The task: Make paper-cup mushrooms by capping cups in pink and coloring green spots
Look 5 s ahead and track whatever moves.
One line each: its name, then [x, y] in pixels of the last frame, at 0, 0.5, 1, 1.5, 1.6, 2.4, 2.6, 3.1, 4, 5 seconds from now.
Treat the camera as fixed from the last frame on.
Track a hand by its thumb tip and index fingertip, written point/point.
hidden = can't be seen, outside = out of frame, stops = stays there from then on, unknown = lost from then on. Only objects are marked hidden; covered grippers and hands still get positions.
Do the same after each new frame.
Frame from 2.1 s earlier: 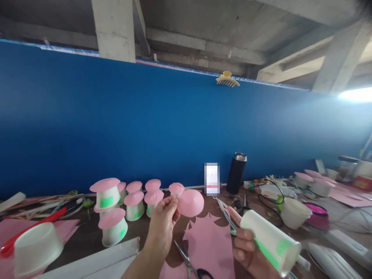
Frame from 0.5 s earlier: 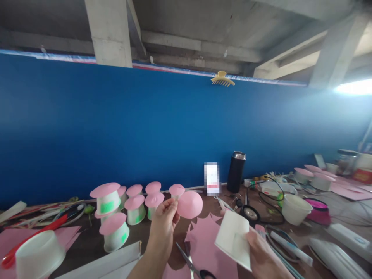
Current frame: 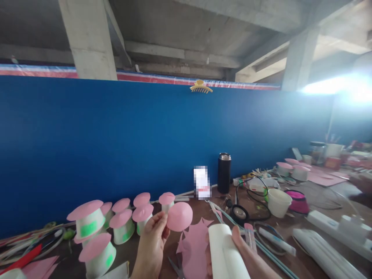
pink paper mushroom cap: [180, 216] [180, 217] [180, 217] [179, 216] [178, 216] [177, 214] [178, 213] [177, 213] [182, 215] [191, 225]
white paper cup with green spots: [227, 254] [220, 258] [214, 258] [215, 247] [216, 248] [216, 246] [214, 247] [214, 258] [200, 250] [200, 251]
left hand: [168, 213]/[165, 213] [169, 214]/[165, 213] [169, 213]/[165, 212] [167, 211]/[163, 212] [166, 211]/[163, 212] [165, 210]/[163, 210] [165, 210]/[162, 210] [164, 209]/[162, 209] [168, 210]/[166, 211] [177, 217]/[174, 217]
right hand: [229, 224]/[205, 228] [217, 224]/[200, 237] [216, 226]/[203, 238] [214, 230]/[208, 236] [214, 233]/[209, 237] [219, 234]/[208, 225] [223, 235]/[209, 227] [222, 241]/[207, 218] [210, 248]/[203, 216] [203, 258]/[204, 215]

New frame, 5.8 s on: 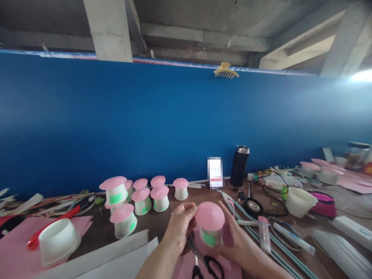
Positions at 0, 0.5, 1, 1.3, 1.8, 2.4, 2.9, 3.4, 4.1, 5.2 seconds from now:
left hand: [197, 205]/[193, 205] [199, 206]/[195, 206] [201, 208]/[196, 206] [201, 208]/[197, 206] [201, 208]/[197, 207] [204, 208]/[209, 206] [204, 216]/[213, 211] [204, 218]/[211, 212] stops
right hand: [218, 245]/[221, 202] [215, 252]/[223, 203] [215, 247]/[216, 206] [215, 234]/[214, 203] [211, 228]/[209, 206] [210, 227]/[208, 206] [209, 227]/[208, 206] [213, 230]/[211, 206] [212, 230]/[209, 209] [219, 228]/[215, 205]

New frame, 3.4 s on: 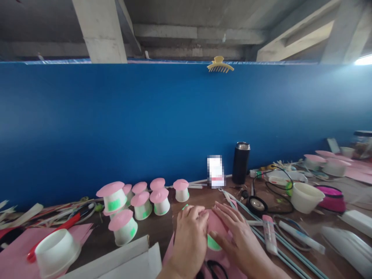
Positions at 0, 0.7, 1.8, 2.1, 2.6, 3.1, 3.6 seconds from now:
left hand: [205, 221]/[212, 214] [206, 221]/[213, 215] [204, 222]/[212, 217] [204, 222]/[213, 217] [203, 222]/[213, 218] [203, 222]/[213, 219] [212, 225]/[213, 214]
right hand: [215, 232]/[213, 208] [214, 233]/[210, 211] [221, 230]/[216, 207] [220, 237]/[216, 210] [219, 240]/[216, 210] [219, 230]/[216, 209] [219, 230]/[217, 209]

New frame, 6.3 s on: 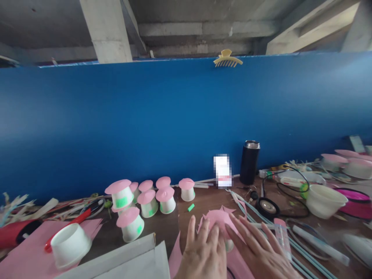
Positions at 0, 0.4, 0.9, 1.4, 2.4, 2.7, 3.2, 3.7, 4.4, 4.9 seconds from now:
left hand: [223, 247]/[222, 228] [213, 253]/[213, 215] [212, 245]/[212, 214] [213, 258]/[218, 208] [214, 256]/[223, 212] [215, 245]/[219, 209] [216, 241]/[214, 213] [215, 239]/[215, 212] [218, 242]/[215, 217] [226, 251]/[222, 227]
right hand: [246, 258]/[227, 225] [230, 257]/[232, 213] [230, 255]/[228, 214] [222, 243]/[226, 204] [221, 245]/[222, 205] [223, 248]/[227, 207] [228, 259]/[226, 218] [229, 257]/[225, 217] [242, 260]/[231, 226] [236, 271]/[225, 234]

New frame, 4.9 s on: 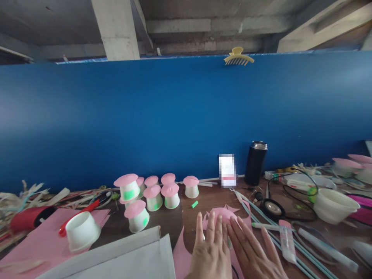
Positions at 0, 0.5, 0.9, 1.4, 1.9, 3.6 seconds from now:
pink paper mushroom cap: [223, 221] [223, 220] [226, 222] [225, 221] [225, 221] [209, 196]
white paper cup with green spots: [229, 242] [229, 242] [229, 242] [229, 242] [229, 242] [210, 212]
left hand: [229, 248]/[226, 225] [228, 246]/[226, 225] [224, 238]/[219, 214] [224, 240]/[220, 218] [218, 251]/[211, 206] [215, 211]/[189, 180]
right hand: [239, 267]/[230, 231] [240, 265]/[229, 229] [239, 256]/[244, 212] [239, 262]/[236, 217] [242, 253]/[250, 210] [241, 231]/[246, 204]

